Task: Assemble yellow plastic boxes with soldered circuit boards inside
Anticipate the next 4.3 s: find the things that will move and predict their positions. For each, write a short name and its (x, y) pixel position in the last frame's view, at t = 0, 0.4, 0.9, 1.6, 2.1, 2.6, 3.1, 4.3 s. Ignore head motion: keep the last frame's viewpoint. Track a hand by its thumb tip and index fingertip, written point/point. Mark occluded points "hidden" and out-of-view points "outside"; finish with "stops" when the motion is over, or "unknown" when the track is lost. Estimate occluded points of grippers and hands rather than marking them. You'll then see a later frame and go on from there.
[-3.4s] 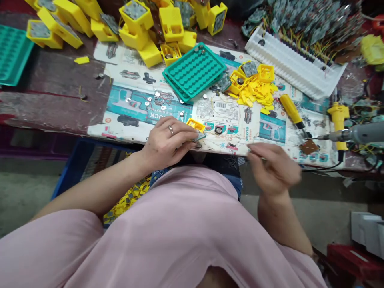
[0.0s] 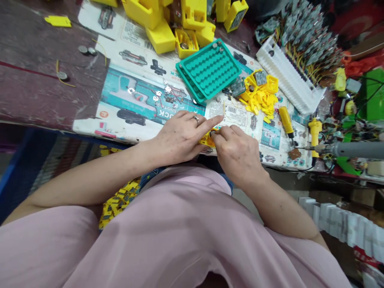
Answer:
yellow plastic box: (208, 139) (208, 140) (209, 139) (215, 141) (217, 142) (211, 134) (213, 135) (208, 138)
small circuit board: hidden hidden hidden (206, 127) (233, 135) (218, 153) (219, 152) (217, 136)
small round black buzzer: (213, 133) (213, 134) (214, 135) (220, 142) (220, 141) hidden hidden hidden
left hand: (208, 144)/(220, 117) (208, 143)/(219, 119) (206, 150)/(213, 122) (199, 125)/(210, 120) (222, 151)/(227, 114) (208, 142)/(228, 134) (207, 142)/(215, 138) (202, 146)/(206, 144)

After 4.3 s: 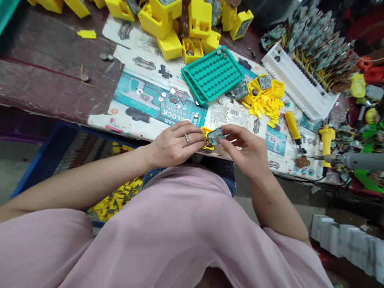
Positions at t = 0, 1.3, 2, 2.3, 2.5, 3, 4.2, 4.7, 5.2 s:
yellow plastic box: (207, 138) (206, 134) (207, 135) (205, 137) (205, 137) (204, 136) (208, 137) (208, 138) (218, 136)
small circuit board: (215, 136) (211, 136) (210, 133) (207, 134) (207, 135) (204, 136) (207, 137) (208, 138) (219, 136)
grey electric screwdriver: (364, 161) (364, 161) (364, 161) (364, 161) (364, 161) (364, 161) (364, 161) (364, 161) outside
left hand: (201, 146)/(205, 144) (198, 148)/(206, 145) (197, 147)/(205, 144) (197, 147)/(202, 144) (195, 144)/(199, 144) (197, 143)/(200, 142) (197, 143)/(205, 136) (196, 141)/(203, 137) (209, 143)/(214, 140)
right hand: (219, 142)/(218, 129) (218, 133)/(211, 133) (217, 131)/(211, 131) (215, 132)/(207, 132) (213, 133)/(206, 132) (209, 135)/(202, 133) (208, 144)/(208, 141) (240, 147)/(239, 137) outside

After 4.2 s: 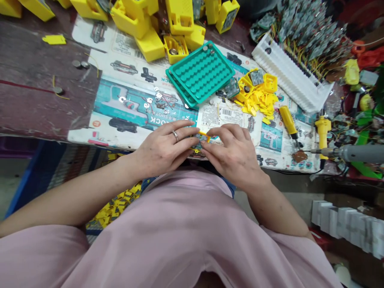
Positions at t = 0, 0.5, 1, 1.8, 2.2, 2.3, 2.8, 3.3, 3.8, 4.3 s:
yellow plastic box: (201, 142) (201, 143) (212, 141) (230, 144) (225, 145) (225, 145) (225, 145) (226, 147) (230, 153) (225, 149)
small circuit board: (200, 142) (201, 143) (212, 141) (230, 144) (225, 145) (225, 145) (225, 145) (227, 148) stops
grey electric screwdriver: (361, 154) (361, 154) outside outside hidden outside outside outside hidden hidden
left hand: (190, 149)/(198, 141) (189, 147)/(196, 142) (203, 147)/(207, 144) (216, 138)/(225, 131) outside/(359, 33) (279, 69)/(264, 76) (219, 106)/(216, 107) (226, 139)/(233, 133) (227, 151)/(247, 139) (223, 153)/(237, 129)
right hand: (202, 149)/(202, 146) (235, 149)/(233, 140) outside (348, 76)/(339, 83) (319, 72)/(293, 62) (345, 66)/(317, 47) (324, 84)/(288, 89) outside unknown

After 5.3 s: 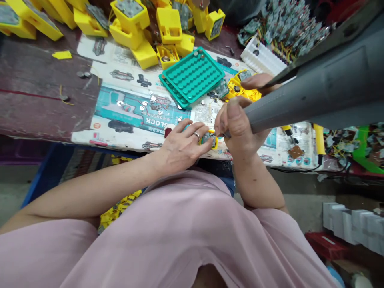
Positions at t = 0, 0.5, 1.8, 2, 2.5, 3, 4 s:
yellow plastic box: (209, 140) (210, 141) (214, 138) (208, 144) (175, 155) hidden hidden
grey electric screwdriver: (367, 116) (363, 112) outside stops
left hand: (203, 144)/(212, 143) (203, 144)/(210, 140) (205, 131)/(214, 127) (201, 139)/(209, 126) (166, 159)/(182, 134) unknown

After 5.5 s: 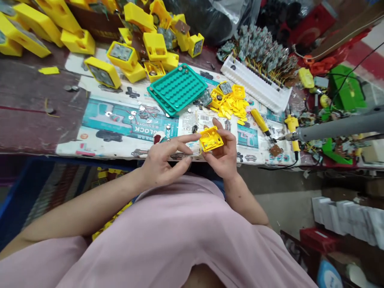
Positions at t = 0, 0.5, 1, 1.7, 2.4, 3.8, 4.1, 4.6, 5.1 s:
yellow plastic box: (211, 139) (213, 141) (215, 143) (208, 138) (171, 115) (149, 133) (152, 118) (154, 116) (145, 115)
small circuit board: hidden (199, 161) (187, 149) (189, 149) (181, 141) hidden hidden hidden hidden
silver button battery: hidden hidden hidden hidden hidden (187, 67) (185, 68) (160, 112) hidden
left hand: (187, 159)/(191, 157) (194, 167)/(200, 167) (188, 144)/(184, 145) (197, 142)/(201, 136) (161, 109)/(177, 116) (139, 107)/(169, 123) (136, 101)/(156, 101) (142, 104)/(155, 102) (133, 100)/(152, 102)
right hand: (200, 150)/(214, 134) (205, 153)/(216, 134) (204, 156)/(219, 128) (194, 151)/(203, 127) (185, 151)/(183, 133) (187, 70)/(188, 73) (186, 72)/(186, 71) (164, 111)/(161, 115) (175, 79)/(170, 82)

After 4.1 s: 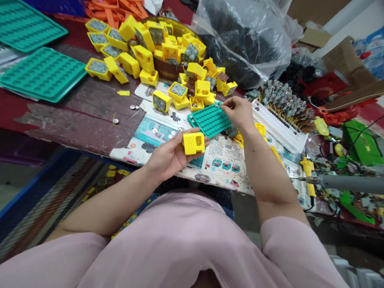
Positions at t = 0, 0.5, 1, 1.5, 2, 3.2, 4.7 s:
yellow plastic box: (194, 143) (197, 143) (192, 141) (188, 146) (194, 144) (191, 145) (221, 165)
silver button battery: (220, 105) (204, 141) hidden hidden hidden hidden hidden
silver button battery: hidden hidden hidden (217, 102) (205, 140) hidden hidden
left hand: (187, 129)/(200, 131) (193, 133)/(200, 132) (190, 131)/(197, 131) (186, 136)/(193, 134) (190, 133)/(198, 133) (195, 140)/(196, 134) (231, 172)/(226, 155)
right hand: (221, 108)/(221, 107) (208, 142)/(204, 143) (217, 116)/(212, 117) (218, 104)/(216, 105) (204, 143)/(205, 140) (220, 104)/(218, 106) (233, 169)/(230, 167)

